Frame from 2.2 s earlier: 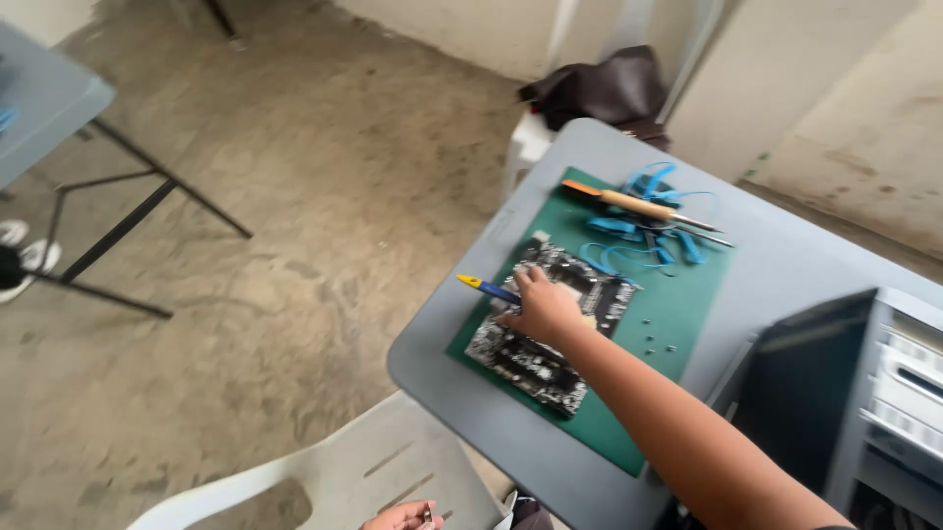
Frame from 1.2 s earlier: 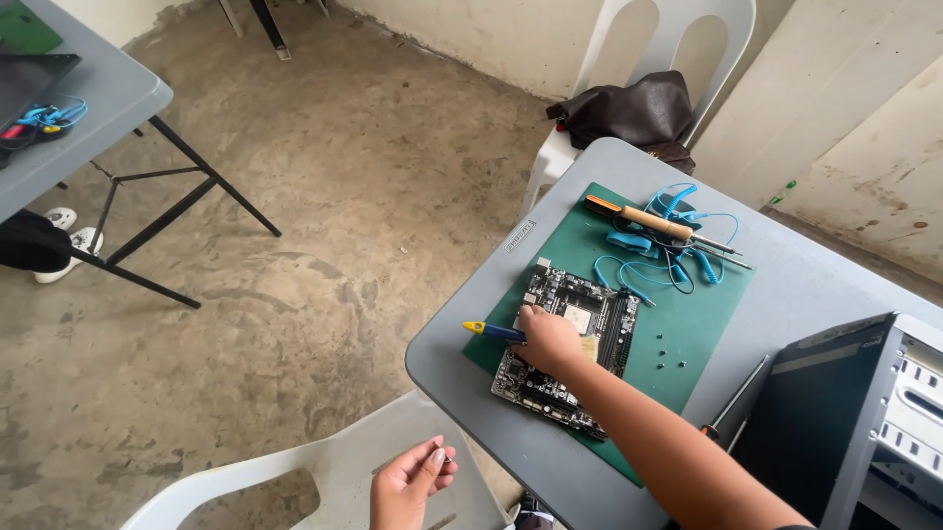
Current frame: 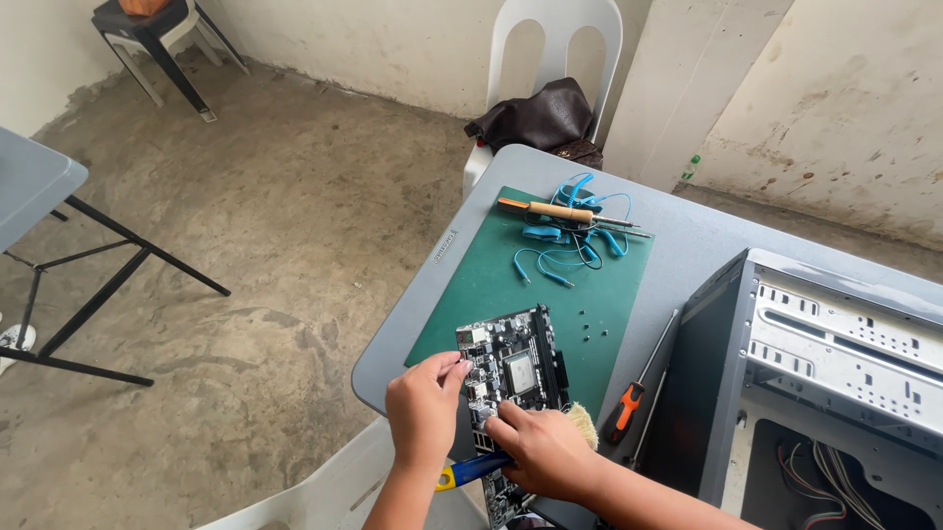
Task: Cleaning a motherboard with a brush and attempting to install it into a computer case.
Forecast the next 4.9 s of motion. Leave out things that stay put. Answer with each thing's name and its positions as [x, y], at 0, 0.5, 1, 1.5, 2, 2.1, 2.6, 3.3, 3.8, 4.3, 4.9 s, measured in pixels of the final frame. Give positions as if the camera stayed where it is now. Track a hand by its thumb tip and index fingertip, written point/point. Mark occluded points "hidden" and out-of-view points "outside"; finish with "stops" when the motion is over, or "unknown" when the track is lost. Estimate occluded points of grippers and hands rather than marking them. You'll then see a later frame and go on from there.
black motherboard: [516, 405] [510, 419] [511, 426] [511, 428] [510, 431] [510, 431] [509, 431] [503, 431] [490, 398] [517, 346] [643, 396]
blue and yellow paintbrush: [498, 461] [494, 464] [498, 468] [498, 471] [498, 472] [499, 470] [498, 471] [497, 474] [508, 444] [536, 413] outside
left hand: [464, 363]/[458, 355] [458, 374]/[449, 356] [446, 374]/[459, 374] [453, 385]/[465, 380] [457, 390]/[458, 377] [456, 390]/[455, 377] [463, 391]/[460, 374] [471, 355]/[466, 338] [400, 360]/[399, 368] [414, 377]/[406, 384] [480, 413]/[471, 404]
right hand: [510, 463]/[501, 434] [501, 475]/[500, 439] [489, 481]/[497, 445] [487, 482]/[499, 450] [488, 484]/[496, 449] [488, 483]/[498, 448] [489, 483]/[498, 448] [497, 490]/[488, 443] [501, 464]/[510, 430] [504, 361]/[491, 397] outside

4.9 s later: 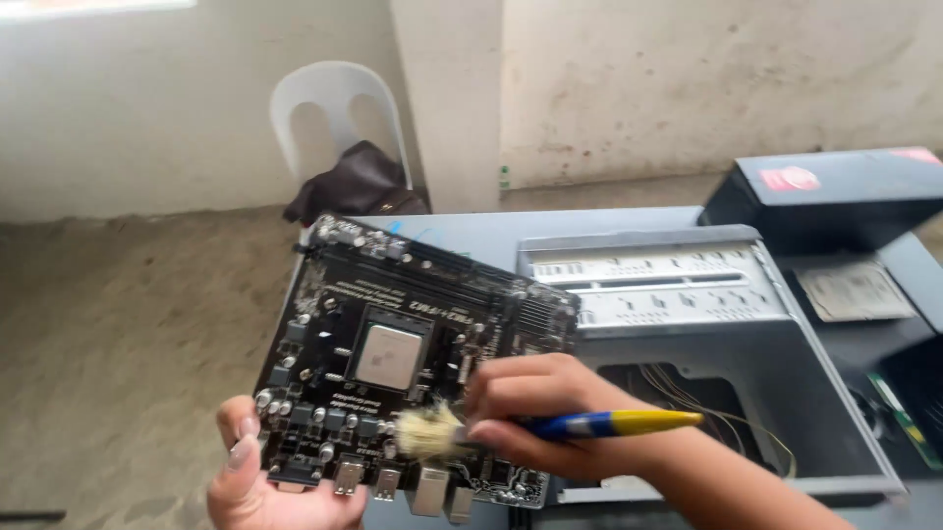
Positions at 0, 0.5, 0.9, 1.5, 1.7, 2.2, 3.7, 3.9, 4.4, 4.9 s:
black motherboard: [420, 368] [823, 452] outside outside outside outside outside outside [940, 513] [898, 481]
blue and yellow paintbrush: [545, 428] outside outside outside outside outside outside outside outside outside
left hand: [259, 443]/[261, 440] [681, 453]/[649, 432] [938, 508]/[873, 474] outside/[935, 489] outside/[938, 454] outside outside/[860, 438] outside/[832, 431] [853, 522]/[813, 488] [793, 498]/[754, 479]
right hand: [487, 435]/[506, 437] outside outside outside outside outside outside outside outside outside

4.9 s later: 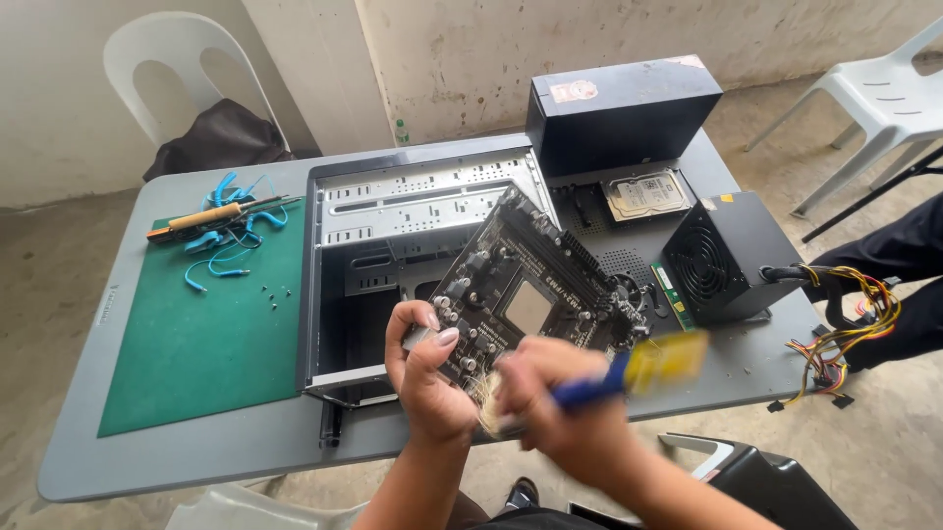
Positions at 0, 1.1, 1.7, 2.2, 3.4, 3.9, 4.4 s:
black motherboard: [530, 312] [473, 314] [493, 330] [508, 338] [524, 350] [514, 333] [500, 315]
blue and yellow paintbrush: [582, 390] [556, 432] [637, 326] [596, 329] [622, 375] [655, 419] [662, 421]
left hand: [446, 343]/[428, 337] [383, 346]/[369, 344] [400, 349]/[386, 343] [421, 351]/[406, 345] [429, 354]/[414, 347] [394, 336]/[390, 353] [374, 318]/[369, 318]
right hand: [514, 353]/[511, 406] [470, 395]/[486, 432] [548, 298]/[540, 348] [534, 316]/[536, 362] [548, 407]/[560, 400] [564, 399]/[563, 406] [577, 410]/[586, 421]

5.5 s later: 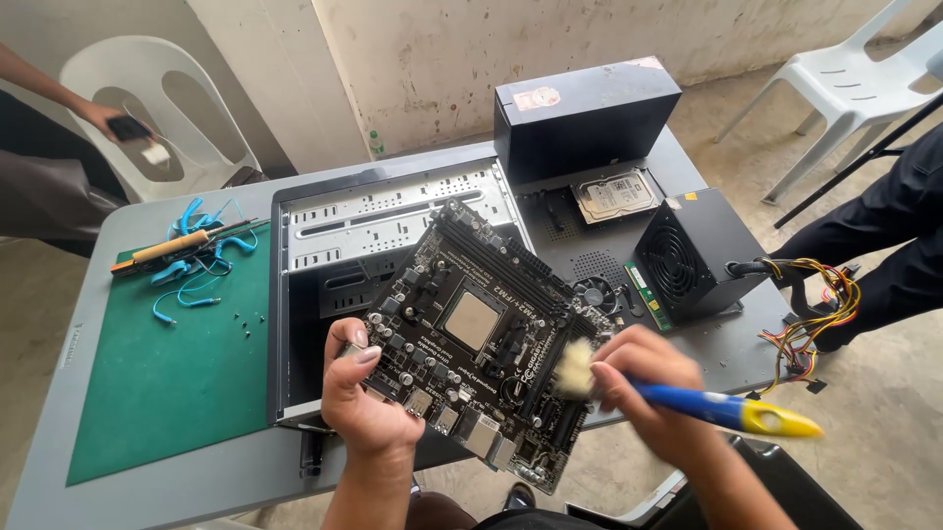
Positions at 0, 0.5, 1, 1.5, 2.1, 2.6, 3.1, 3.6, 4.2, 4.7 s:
black motherboard: [489, 346] [493, 354] [499, 361] [503, 366] [505, 371] [520, 376] [515, 363] [475, 334] [466, 337] [467, 338]
blue and yellow paintbrush: [675, 399] [637, 415] [660, 387] [654, 415] [656, 411] [678, 461] [613, 475] [650, 480] [691, 469] [697, 436]
left hand: [372, 359]/[364, 363] [382, 369]/[373, 363] [397, 379]/[386, 367] [403, 380]/[392, 365] [414, 388]/[399, 371] [432, 400]/[415, 381] [410, 385]/[396, 369] [360, 363]/[361, 365] [325, 364]/[324, 375] [328, 368]/[325, 369]
right hand: [596, 376]/[603, 412] [572, 388]/[565, 421] [594, 355]/[575, 379] [591, 406]/[599, 404] [602, 402]/[615, 428] [624, 459]/[597, 446] [568, 491]/[556, 459] [598, 496]/[584, 486] [666, 420]/[636, 453] [658, 398]/[625, 423]

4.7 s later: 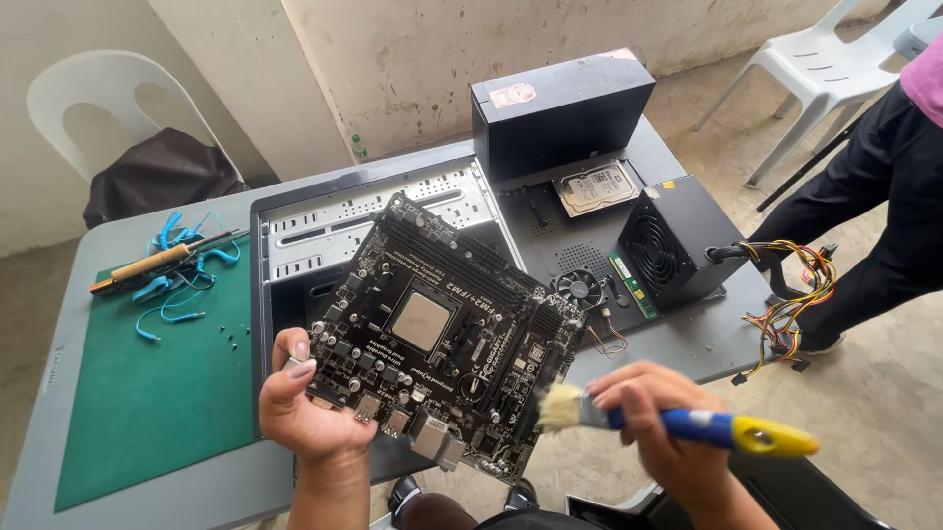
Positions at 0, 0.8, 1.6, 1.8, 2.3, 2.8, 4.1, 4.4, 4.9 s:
black motherboard: [445, 339] [458, 331] [472, 331] [461, 333] [407, 318] [390, 304] [340, 316] [343, 314] [361, 313]
blue and yellow paintbrush: [670, 423] [687, 419] [639, 462] [758, 436] [529, 427] [576, 365] [492, 332] [489, 320] [577, 276]
left hand: [304, 377]/[302, 378] [325, 378]/[307, 386] [368, 373]/[329, 367] [288, 355]/[294, 338] [240, 344]/[249, 333] [245, 302]/[254, 297] [227, 324]/[224, 332] [235, 322]/[235, 323] [256, 338]/[247, 330]
right hand: [631, 387]/[602, 414] [605, 382]/[607, 378] [604, 435]/[608, 436] [650, 422]/[662, 416] [541, 427]/[539, 442] [534, 332]/[533, 330] [470, 337]/[474, 339] [469, 321]/[476, 320] [512, 285]/[506, 281]

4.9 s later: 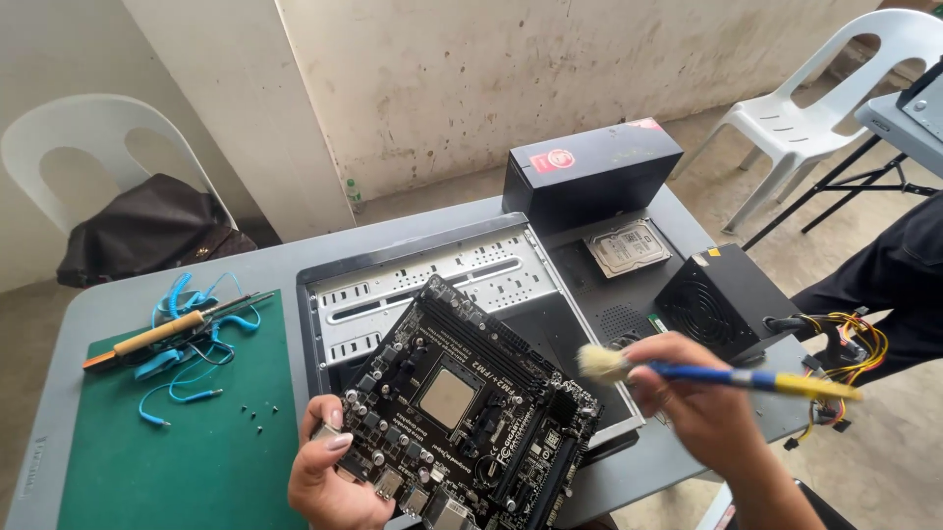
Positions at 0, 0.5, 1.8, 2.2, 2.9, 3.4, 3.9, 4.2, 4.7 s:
black motherboard: [469, 415] [494, 426] [469, 415] [492, 420] [488, 419] [483, 415] [485, 414] [491, 417] [493, 414]
blue and yellow paintbrush: [707, 374] [659, 378] [468, 369] [467, 385] [469, 391] [528, 309] [444, 382] [406, 398] [390, 400]
left hand: [350, 449]/[351, 445] [374, 437]/[367, 445] [373, 415]/[362, 410] [386, 415]/[380, 413] [387, 425]/[401, 375] [365, 419]/[396, 375] [369, 428]/[396, 374] [373, 426]/[404, 387] [366, 430]/[390, 418]
right hand: [630, 380]/[618, 373] [621, 395]/[621, 398] [455, 404]/[483, 373] [452, 404]/[478, 379] [454, 410]/[472, 383] [483, 298]/[483, 323] [394, 396]/[423, 416] [379, 416]/[381, 409] [374, 422]/[369, 415]

